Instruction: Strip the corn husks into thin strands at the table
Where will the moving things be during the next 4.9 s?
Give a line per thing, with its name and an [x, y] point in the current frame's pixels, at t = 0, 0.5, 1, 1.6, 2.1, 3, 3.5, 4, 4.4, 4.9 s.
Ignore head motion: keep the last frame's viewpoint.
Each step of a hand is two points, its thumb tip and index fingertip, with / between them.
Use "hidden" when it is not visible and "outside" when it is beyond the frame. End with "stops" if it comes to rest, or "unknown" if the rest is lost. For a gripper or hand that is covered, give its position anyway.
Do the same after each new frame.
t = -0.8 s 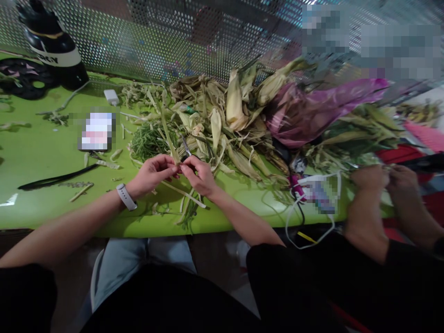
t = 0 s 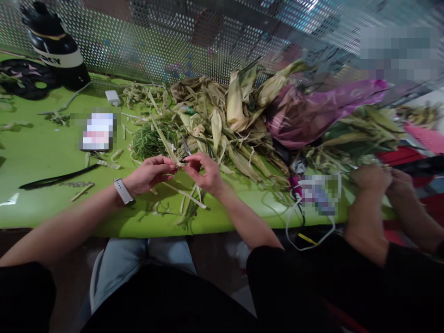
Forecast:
thin pale green corn husk strip: [166, 145] [174, 144] [182, 144] [181, 145] [184, 146] [172, 143] [171, 142] [173, 142] [182, 142] [175, 142]
right hand: [183, 169]/[183, 165] [183, 170]/[181, 169] [182, 166]/[186, 159] [186, 165]/[187, 163] [186, 171]/[177, 170] [187, 170]/[179, 170] [183, 170]/[180, 169] [181, 168]/[183, 164] [183, 166]/[183, 154] [188, 168]/[185, 158]

